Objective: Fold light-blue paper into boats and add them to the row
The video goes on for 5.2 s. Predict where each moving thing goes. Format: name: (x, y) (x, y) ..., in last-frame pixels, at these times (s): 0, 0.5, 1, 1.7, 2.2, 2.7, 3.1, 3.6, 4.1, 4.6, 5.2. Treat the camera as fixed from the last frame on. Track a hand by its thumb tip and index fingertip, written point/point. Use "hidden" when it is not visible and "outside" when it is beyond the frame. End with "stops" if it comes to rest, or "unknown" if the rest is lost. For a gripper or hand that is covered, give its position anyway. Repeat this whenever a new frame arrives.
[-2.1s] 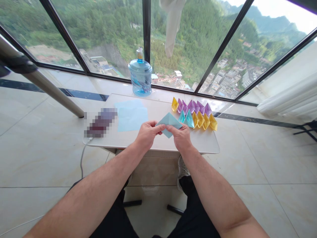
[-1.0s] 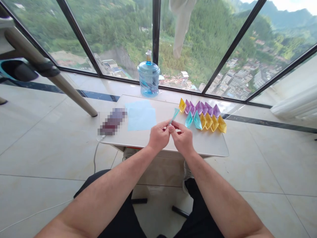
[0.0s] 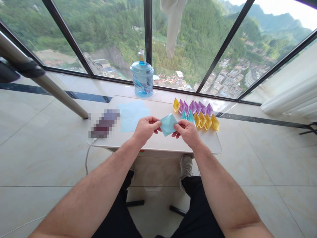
light-blue folded paper boat: (168, 124) (168, 128) (167, 128) (168, 130) (166, 130) (166, 132) (166, 134) (166, 129) stops
left hand: (164, 122)/(161, 124) (163, 123)/(162, 122) (161, 124)/(159, 123) (169, 125)/(164, 123) (167, 123)/(161, 126) (165, 122)/(159, 127) (168, 128)/(164, 130) (166, 126)/(163, 127) (167, 126)/(163, 128) (169, 130)/(166, 133) (168, 129)/(166, 132)
right hand: (172, 124)/(174, 128) (174, 127)/(171, 124) (176, 129)/(172, 127) (169, 127)/(170, 128) (169, 128)/(169, 129) (168, 129)/(169, 132) (168, 130)/(170, 133) (168, 128)/(170, 128) (169, 126)/(169, 126) (170, 125)/(169, 127) (170, 124)/(168, 124)

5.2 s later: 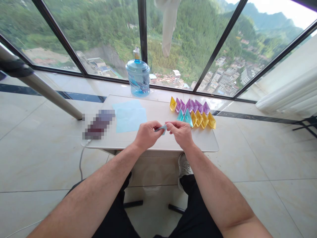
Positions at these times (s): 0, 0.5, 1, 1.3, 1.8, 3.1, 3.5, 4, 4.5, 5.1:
light-blue folded paper boat: (162, 129) (164, 132) (164, 133) (164, 134) (166, 135) (162, 127) (162, 127) (165, 128) (163, 127) (164, 125)
left hand: (165, 129)/(164, 131) (166, 132)/(163, 133) (168, 133)/(162, 134) (167, 131)/(162, 134) (166, 132)/(163, 136) (167, 126)/(164, 122) (167, 126)/(165, 119) (165, 132)/(168, 121) (163, 128)/(163, 126) (163, 125)/(161, 123)
right hand: (166, 124)/(165, 124) (167, 124)/(166, 126) (167, 124)/(167, 128) (164, 126)/(171, 132) (169, 122)/(169, 128) (160, 130)/(164, 126) (160, 131)/(163, 126) (165, 126)/(164, 127) (165, 127)/(163, 125) (168, 124)/(166, 122)

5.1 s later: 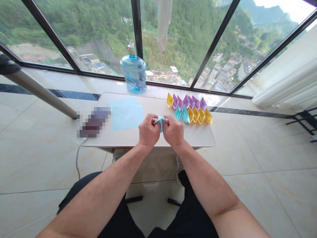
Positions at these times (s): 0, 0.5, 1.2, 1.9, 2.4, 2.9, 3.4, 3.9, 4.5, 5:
light-blue folded paper boat: (160, 122) (160, 119) (161, 115) (159, 124) (159, 126) (159, 127) (158, 126) (155, 122) (155, 119) (163, 117)
left hand: (159, 122)/(158, 119) (161, 122)/(160, 115) (157, 115)/(157, 106) (158, 116)/(156, 118) (161, 120)/(156, 123) (160, 121)/(156, 125) (161, 120)/(156, 124) (153, 117)/(151, 117) (150, 116)/(151, 108) (163, 119)/(164, 115)
right hand: (164, 120)/(163, 118) (164, 119)/(161, 117) (161, 118)/(165, 109) (162, 120)/(162, 121) (161, 121)/(161, 119) (160, 122)/(160, 120) (160, 121)/(161, 119) (160, 123)/(158, 118) (159, 121)/(156, 118) (165, 118)/(165, 118)

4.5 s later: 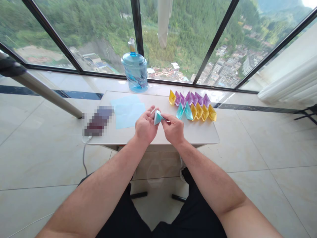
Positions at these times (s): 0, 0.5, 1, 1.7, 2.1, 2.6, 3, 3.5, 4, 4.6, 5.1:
light-blue folded paper boat: (158, 117) (166, 115) (166, 119) (161, 119) (161, 118) (160, 117) (161, 118) (163, 118) (165, 122) stops
left hand: (153, 113)/(154, 106) (166, 116)/(166, 113) (170, 122)/(171, 117) (169, 123)/(166, 119) (168, 120)/(166, 112) (165, 118)/(163, 114) (165, 117)/(164, 116) (168, 120)/(165, 119) (170, 125)/(168, 125) (170, 129)/(168, 128) (166, 120)/(164, 118)
right hand: (162, 119)/(159, 115) (167, 115)/(168, 116) (164, 121)/(168, 114) (164, 117)/(165, 117) (164, 118)/(164, 116) (164, 117)/(165, 116) (163, 117)/(164, 117) (165, 115)/(167, 116) (164, 116)/(165, 117) (166, 114)/(167, 118) (162, 118)/(166, 120)

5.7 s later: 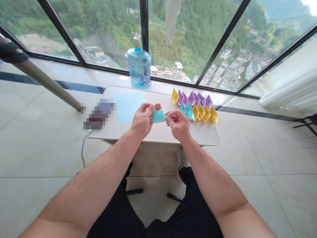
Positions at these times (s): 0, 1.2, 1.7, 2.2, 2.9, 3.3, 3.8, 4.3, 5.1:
light-blue folded paper boat: (158, 116) (158, 124) (155, 129) (155, 126) (162, 119) (160, 124) (165, 116) stops
left hand: (157, 105)/(152, 108) (165, 112)/(159, 114) (166, 117)/(159, 118) (164, 115)/(159, 115) (160, 113)/(162, 119) (163, 110)/(165, 121) (163, 117)/(160, 114) (160, 112)/(158, 111) (159, 113)/(158, 111)
right hand: (165, 117)/(168, 118) (162, 123)/(156, 119) (158, 128)/(152, 128) (157, 129)/(153, 124) (161, 124)/(160, 124) (166, 119)/(166, 112) (174, 115)/(170, 112) (170, 115)/(168, 110) (173, 118)/(168, 110)

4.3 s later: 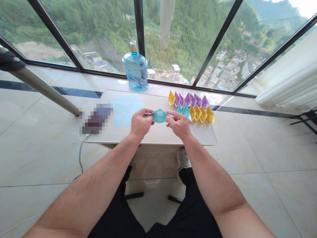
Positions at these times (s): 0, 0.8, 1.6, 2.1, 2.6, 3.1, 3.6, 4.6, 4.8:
light-blue folded paper boat: (159, 116) (160, 116) (158, 116) (165, 120) (164, 116) (164, 122) (164, 119) stops
left hand: (156, 115)/(155, 113) (156, 115)/(155, 113) (153, 108)/(156, 109) (166, 117)/(166, 120) (165, 118)/(164, 119) (167, 127)/(164, 126) (164, 120)/(162, 117) (160, 119)/(156, 116) (162, 119)/(158, 114)
right hand: (167, 117)/(165, 112) (170, 120)/(164, 112) (170, 118)/(166, 112) (171, 115)/(167, 110) (171, 116)/(169, 113) (164, 124)/(164, 119) (166, 121)/(166, 117) stops

